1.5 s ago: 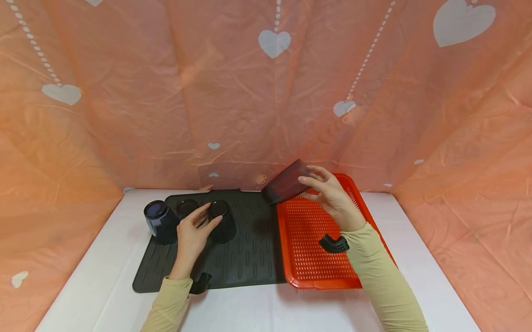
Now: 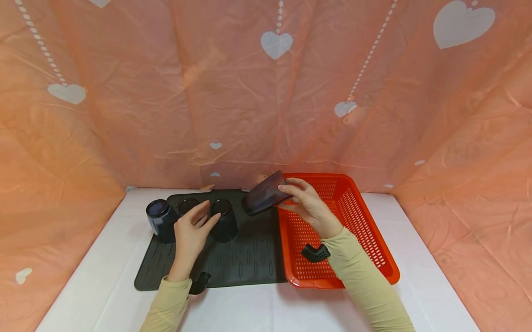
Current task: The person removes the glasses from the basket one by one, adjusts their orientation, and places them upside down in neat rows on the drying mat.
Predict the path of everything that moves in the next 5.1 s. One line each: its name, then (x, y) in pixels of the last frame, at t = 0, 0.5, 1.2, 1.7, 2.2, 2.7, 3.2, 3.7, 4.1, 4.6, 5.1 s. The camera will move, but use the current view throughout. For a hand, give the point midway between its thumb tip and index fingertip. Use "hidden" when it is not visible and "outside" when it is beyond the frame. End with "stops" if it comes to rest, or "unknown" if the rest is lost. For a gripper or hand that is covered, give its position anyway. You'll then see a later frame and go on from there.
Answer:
dark purple translucent glass: (266, 193) (265, 192) (263, 189) (262, 188) (263, 189) (263, 189) (258, 192) (250, 192) (247, 195) (250, 198) (251, 203)
left hand: (211, 208) (219, 201) (231, 198) (239, 198) (245, 197) (244, 197) (238, 197) (229, 194) (231, 192) (237, 194) (240, 199)
right hand: (281, 182) (280, 182) (278, 180) (278, 180) (279, 182) (277, 182) (280, 185) (292, 182) (305, 181) (316, 182) (320, 186)

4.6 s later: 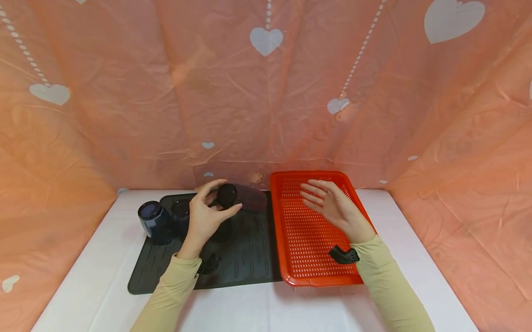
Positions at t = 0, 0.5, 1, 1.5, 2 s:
dark purple translucent glass: (243, 197) (244, 203) (246, 209) (247, 214) (249, 217)
left hand: (230, 194) (233, 199) (240, 202) (246, 206) (248, 208)

